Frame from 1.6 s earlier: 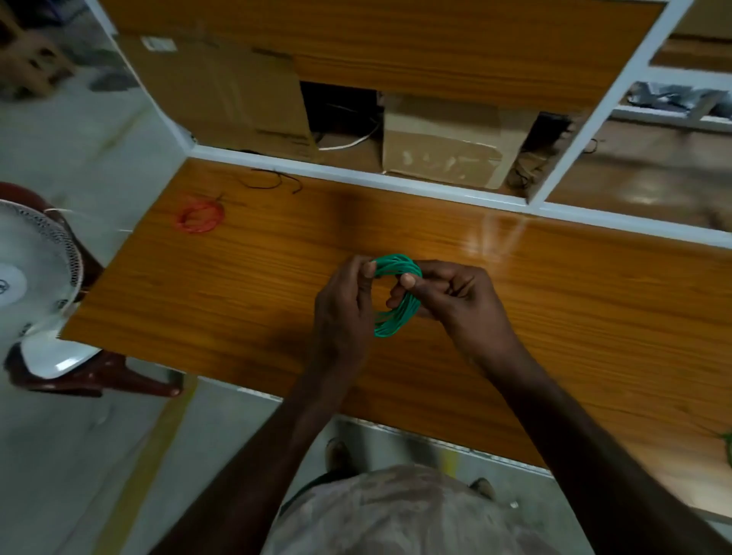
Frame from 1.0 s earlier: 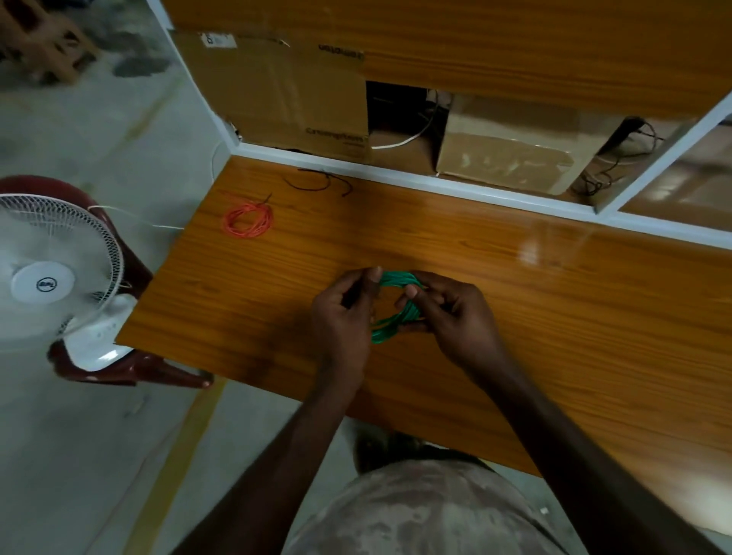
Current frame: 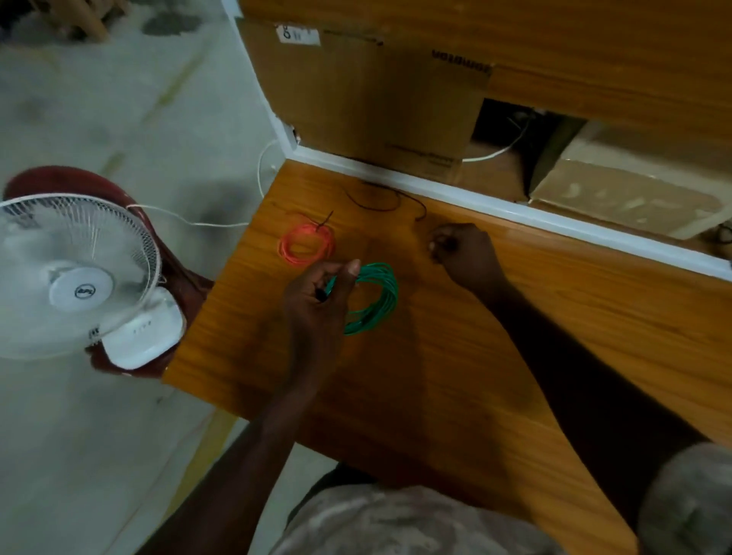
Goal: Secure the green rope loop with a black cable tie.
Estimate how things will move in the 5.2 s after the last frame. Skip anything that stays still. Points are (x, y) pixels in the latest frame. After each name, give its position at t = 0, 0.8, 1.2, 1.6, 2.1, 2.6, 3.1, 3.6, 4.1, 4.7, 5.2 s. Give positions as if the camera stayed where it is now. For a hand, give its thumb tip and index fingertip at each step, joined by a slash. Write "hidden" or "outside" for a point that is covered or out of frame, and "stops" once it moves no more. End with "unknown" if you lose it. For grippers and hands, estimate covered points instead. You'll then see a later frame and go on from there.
coiled green rope: (363, 298) (336, 247) (354, 262) (432, 305) (651, 411) outside (726, 474) (681, 447) (690, 464) (683, 464) (685, 461)
black cable tie: (374, 208) (402, 236) (416, 250) (531, 267) outside outside outside (708, 410) (717, 417) stops
left hand: (351, 265)/(355, 277) (329, 217)/(332, 226) (350, 228)/(353, 236) (431, 265)/(430, 280) (646, 361)/(637, 383) outside (705, 395)/(692, 390) (704, 383)/(698, 369) (717, 404)/(712, 380) (702, 402)/(702, 384) (706, 399)/(706, 381)
right hand: (436, 247)/(427, 244) (388, 233)/(389, 236) (425, 268)/(424, 266) (516, 315)/(508, 311) (707, 452)/(712, 452) outside outside outside outside outside outside

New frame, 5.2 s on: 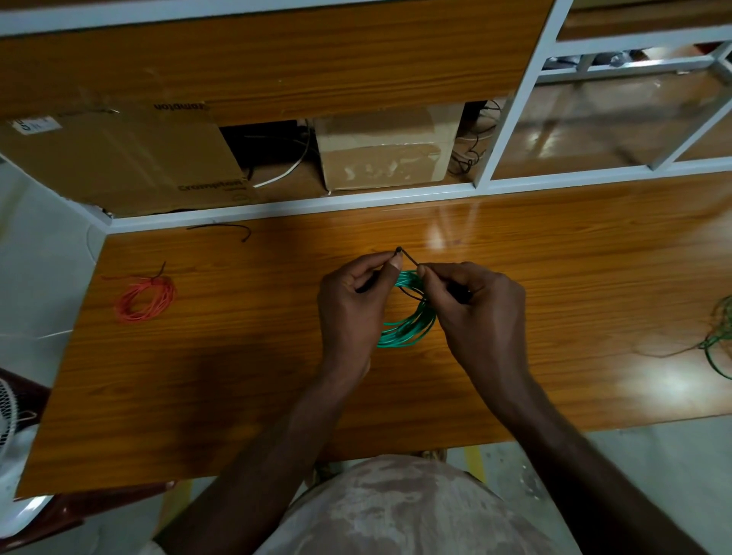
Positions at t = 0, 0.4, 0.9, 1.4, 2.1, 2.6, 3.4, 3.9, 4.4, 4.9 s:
coiled green rope: (406, 309) (408, 309) (408, 305) (416, 311) (421, 338) (399, 335) (305, 326) (131, 373) (124, 376) (123, 376)
black cable tie: (413, 272) (415, 270) (415, 268) (421, 254) (442, 270) (419, 266) (305, 272) (131, 319) (128, 317) (124, 318)
left hand: (392, 262)/(394, 252) (395, 263)/(397, 255) (395, 260)/(397, 253) (413, 270)/(418, 257) (414, 299)/(424, 297) (407, 302)/(400, 317) (297, 287)/(307, 289) (104, 355)/(115, 336) (107, 364)/(111, 348) (106, 359)/(102, 343)
right hand: (430, 273)/(425, 264) (432, 269)/(425, 261) (430, 269)/(425, 260) (434, 253)/(432, 240) (469, 220)/(459, 223) (442, 193)/(434, 203) (324, 314)/(316, 311) (151, 359)/(159, 354) (140, 363)/(146, 372) (132, 355)/(151, 355)

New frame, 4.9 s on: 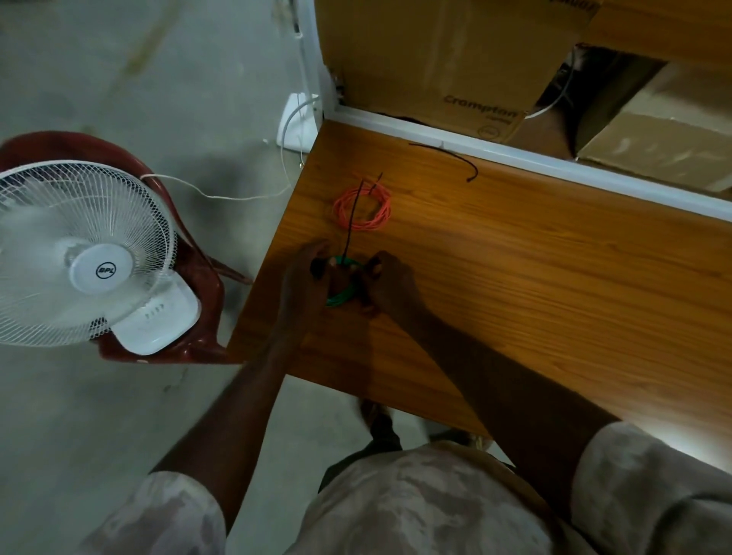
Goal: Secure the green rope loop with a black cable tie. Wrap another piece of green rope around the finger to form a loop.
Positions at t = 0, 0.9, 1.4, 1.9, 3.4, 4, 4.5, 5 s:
left hand: (332, 259)/(326, 240) (503, 273)/(509, 257) outside outside outside outside outside outside
right hand: (358, 265)/(369, 271) (500, 282)/(498, 295) outside outside outside outside outside outside

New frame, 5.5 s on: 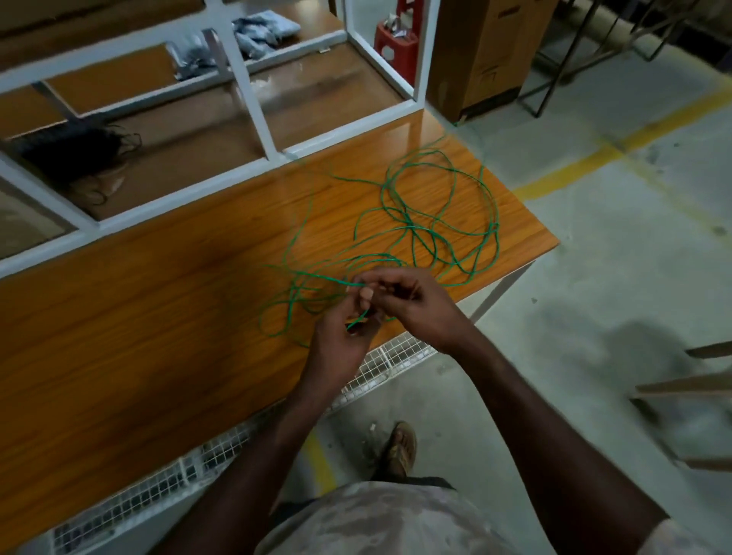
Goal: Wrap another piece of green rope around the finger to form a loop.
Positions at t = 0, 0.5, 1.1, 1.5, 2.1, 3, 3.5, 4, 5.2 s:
long loose green rope: (395, 235) (298, 303) (153, 365) (139, 335) (103, 334) (118, 343) (41, 366) (56, 354) (59, 370)
left hand: (382, 312)/(385, 296) (183, 401)/(169, 395) outside outside outside outside unknown
right hand: (368, 292)/(357, 282) (122, 389)/(115, 379) outside outside outside outside outside outside outside

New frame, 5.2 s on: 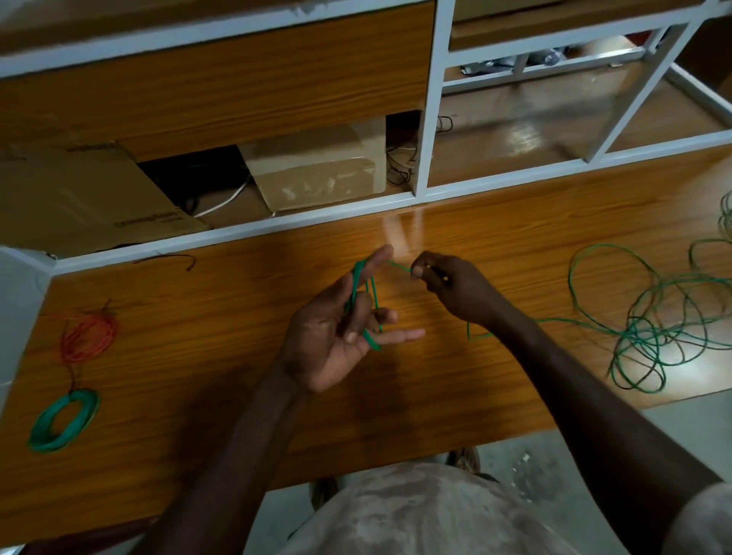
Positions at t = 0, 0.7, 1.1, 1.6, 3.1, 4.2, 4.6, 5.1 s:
long loose green rope: (635, 323) (640, 328) (661, 320) (635, 329) (591, 297) (536, 334) (539, 334) (518, 350)
left hand: (352, 281)/(386, 258) (346, 255)/(354, 239) (377, 325)/(406, 319) (344, 271)/(375, 247) (362, 278)/(397, 254) (411, 321)/(444, 320) (372, 268)/(416, 243) (395, 256)/(421, 234)
right hand: (419, 270)/(417, 280) (405, 354)/(390, 360) (470, 223)/(464, 236) (426, 307)/(425, 319) (435, 277)/(433, 287) (444, 269)/(445, 274) (434, 289)/(422, 291) (421, 374)/(395, 370)

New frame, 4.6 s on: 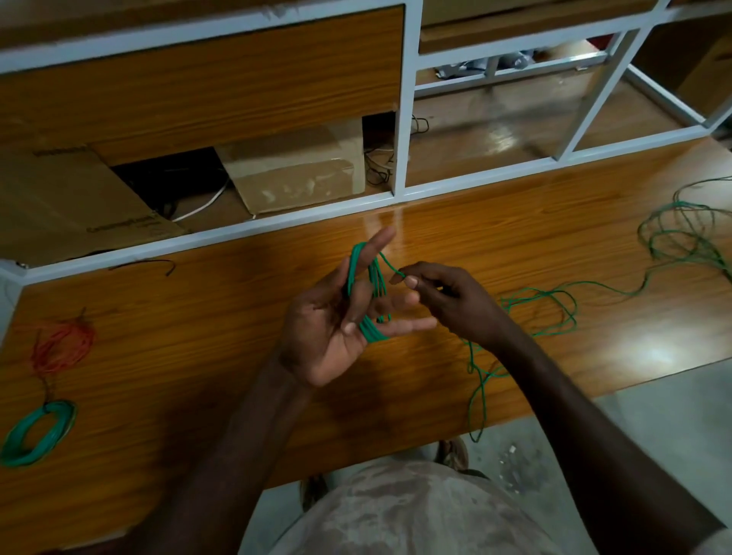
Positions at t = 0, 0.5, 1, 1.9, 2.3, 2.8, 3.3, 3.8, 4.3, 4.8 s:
long loose green rope: (509, 320) (490, 336) (455, 411) outside outside outside outside (514, 525) (556, 499) (579, 525)
left hand: (348, 262)/(390, 237) (371, 250)/(395, 229) (339, 325)/(366, 301) (443, 502)/(498, 491) (470, 510)/(477, 493) outside/(528, 542) (489, 515)/(538, 485) (467, 456)/(520, 428) (437, 434)/(480, 400) (408, 433)/(443, 395)
right hand: (411, 282)/(399, 285) (399, 364)/(374, 361) (351, 439)/(336, 444) outside outside (520, 493)/(506, 484) (494, 474)/(487, 461) (474, 535)/(462, 492) (534, 480)/(526, 446) (572, 467)/(559, 441)

